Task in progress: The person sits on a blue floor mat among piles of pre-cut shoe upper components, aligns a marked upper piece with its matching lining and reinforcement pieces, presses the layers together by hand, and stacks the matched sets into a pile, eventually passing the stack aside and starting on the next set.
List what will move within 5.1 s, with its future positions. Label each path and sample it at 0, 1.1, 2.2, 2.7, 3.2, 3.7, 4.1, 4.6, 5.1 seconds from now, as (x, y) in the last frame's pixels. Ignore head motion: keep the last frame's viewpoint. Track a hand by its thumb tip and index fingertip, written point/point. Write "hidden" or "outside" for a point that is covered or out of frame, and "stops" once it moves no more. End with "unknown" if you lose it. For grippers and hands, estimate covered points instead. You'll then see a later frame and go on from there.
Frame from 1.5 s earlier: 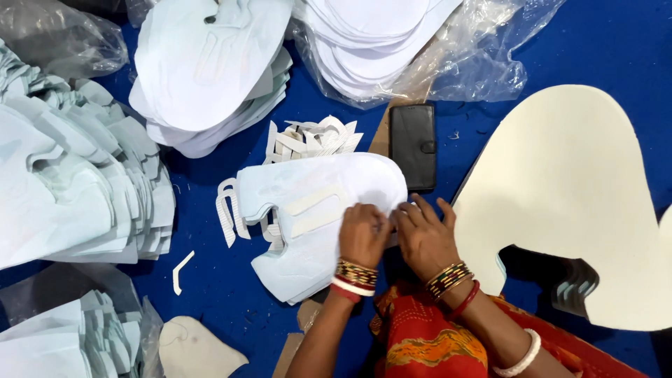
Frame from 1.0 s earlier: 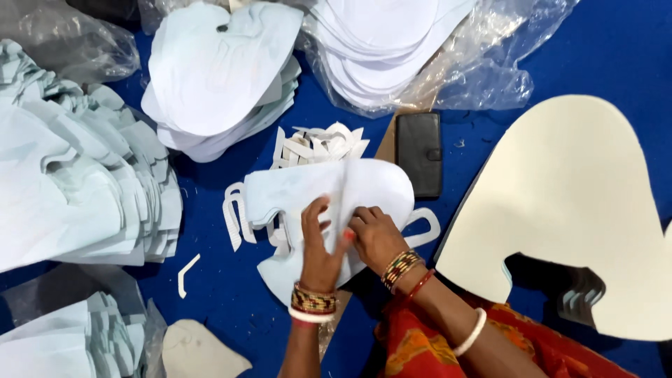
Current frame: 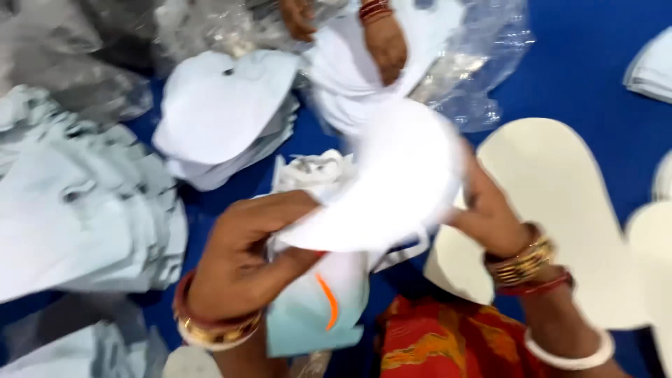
white and teal shoe upper with orange and yellow marks: (357, 215) (579, 214) (527, 219) (534, 220) (530, 221) (530, 219) (532, 218) (523, 221) (525, 221)
left hand: (315, 246)/(321, 224) (478, 235)/(482, 205) (478, 242)/(467, 208) (476, 260)/(470, 206) (468, 266)/(471, 241) (471, 277)/(474, 241) (474, 277)/(477, 241) (464, 279)/(455, 252) (456, 265)/(452, 250)
right hand: (431, 196)/(429, 137) outside (597, 275)/(615, 257) (591, 297)/(632, 240) (590, 312)/(586, 271) (583, 311)/(584, 273) (584, 310)/(586, 273) (580, 319)/(599, 299) (583, 322)/(603, 304)

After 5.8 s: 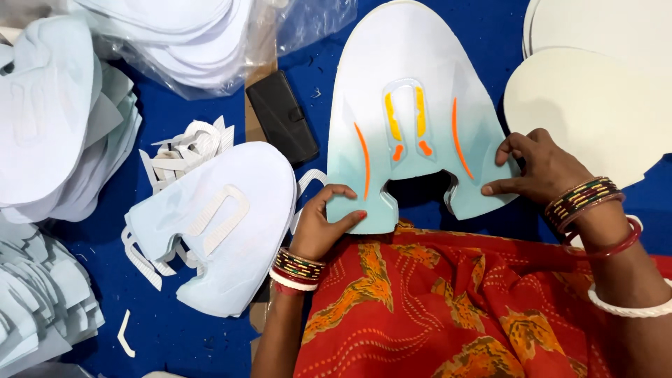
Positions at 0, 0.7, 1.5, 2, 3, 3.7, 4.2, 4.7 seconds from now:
cream foam lining piece: (590, 113) (590, 113) (590, 113) (590, 113) (590, 113) (634, 147) (485, 110) (389, 135)
left hand: (365, 216)/(354, 200) (363, 219)/(355, 208) (399, 161)/(385, 115) (404, 158)/(348, 110) (417, 165)/(387, 112) (421, 164)/(375, 102) (463, 226)/(455, 149) (367, 168)/(321, 134)
right hand: (483, 198)/(503, 167) (481, 199)/(499, 168) (402, 160)/(402, 116) (430, 150)/(446, 100) (347, 51)/(344, 32) (540, 234)/(592, 180) (477, 256)/(475, 228) (455, 167)/(500, 120)

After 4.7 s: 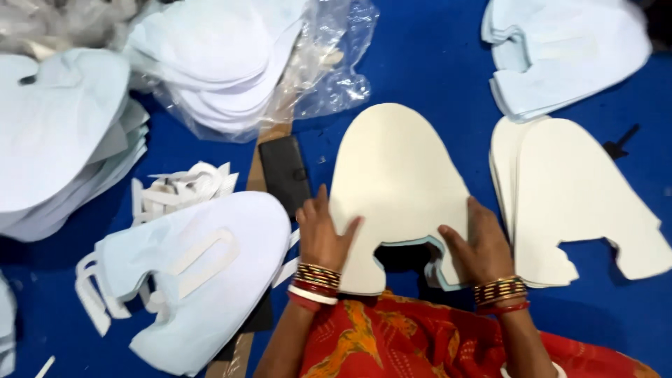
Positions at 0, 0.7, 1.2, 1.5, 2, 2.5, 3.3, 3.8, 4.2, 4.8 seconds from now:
cream foam lining piece: (399, 194) (414, 178) stops
white and teal shoe upper with orange and yellow marks: (200, 268) (200, 268) (205, 267) (209, 268) (203, 269) (195, 271) (199, 270) (168, 292) (156, 290) outside
left hand: (363, 223)/(325, 188) (309, 228)/(292, 212) (285, 236)/(281, 238) (254, 244)/(255, 244) (225, 263)/(228, 257) (244, 231)/(245, 230) (249, 238)/(258, 237) (84, 346)/(93, 336) (117, 312)/(89, 321) outside
right hand: (438, 231)/(471, 199) (409, 232)/(439, 195) (305, 268)/(301, 248) (290, 276)/(272, 245) (262, 269)/(259, 254) (250, 247)/(256, 237) (265, 224)/(271, 225) (284, 218)/(294, 205) (234, 294)/(226, 252) (252, 276)/(244, 237)

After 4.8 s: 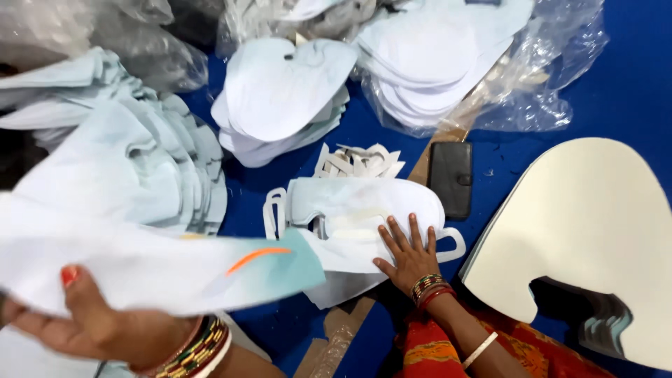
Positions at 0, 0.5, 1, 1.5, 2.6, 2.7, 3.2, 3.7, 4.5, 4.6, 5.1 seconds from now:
white and teal shoe upper with orange and yellow marks: (158, 262) (229, 157) (593, 188) (636, 290) (562, 249) (561, 248) (560, 248) (559, 250) (566, 234) (566, 241) (564, 241)
left hand: (81, 273)/(12, 272) (203, 162)/(96, 114) (555, 167)/(583, 101) (516, 245)/(520, 236) (494, 267)/(486, 242) (493, 268)/(484, 242) (495, 270)/(484, 245) (495, 271)/(484, 244) (565, 304)/(602, 287) (574, 313)/(599, 289) (587, 341)/(610, 294)
right hand: (374, 261)/(380, 225) (411, 268)/(413, 240) outside/(667, 233) outside (615, 292)/(645, 263) (614, 291)/(644, 262) (616, 291)/(647, 263) (614, 291)/(649, 265) (644, 335)/(638, 302) (641, 340)/(632, 316) (644, 364)/(657, 366)

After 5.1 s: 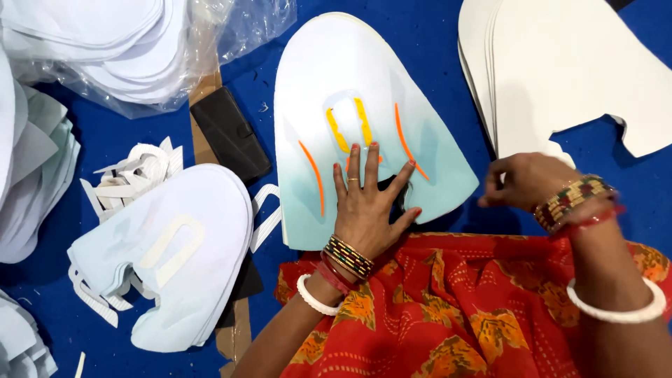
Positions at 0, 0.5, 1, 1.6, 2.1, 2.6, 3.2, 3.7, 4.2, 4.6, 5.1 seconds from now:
white and teal shoe upper with orange and yellow marks: (355, 128) (355, 128) (354, 132) (357, 129) (359, 131) (361, 130) (344, 120) (348, 126) (342, 137) (350, 148) (369, 179)
left hand: (418, 209)/(412, 158) (297, 195)/(268, 171) (317, 204)/(284, 176) (317, 201)/(309, 184) (327, 219)/(317, 194) (326, 214)/(303, 199) (373, 204)/(334, 149) (372, 209)/(337, 155) (369, 206)/(336, 154) (338, 187)/(342, 157) (335, 186)/(336, 159)
right hand: (469, 195)/(480, 188) (321, 137)/(315, 92) (322, 142)/(315, 101) (325, 140)/(317, 99) (325, 139)/(319, 98) (325, 142)/(318, 101) (332, 62)/(324, 28) (323, 24)/(320, 13) (357, 51)/(359, 41) (362, 125)/(353, 111) (363, 231)/(357, 218)

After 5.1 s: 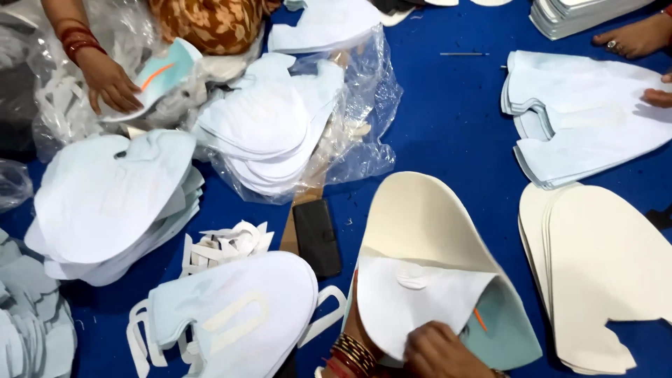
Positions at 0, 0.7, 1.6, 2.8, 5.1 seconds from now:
white and teal shoe upper with orange and yellow marks: (425, 305) (419, 273) (419, 254) (433, 266) hidden
left hand: (400, 301)/(403, 278) (396, 308)/(397, 284) (403, 318)/(386, 272) (396, 257)/(366, 231) unknown
right hand: (418, 353)/(414, 338) (453, 275)/(428, 260) (385, 330)/(372, 274) (486, 236)/(482, 220) (642, 164)/(636, 168)

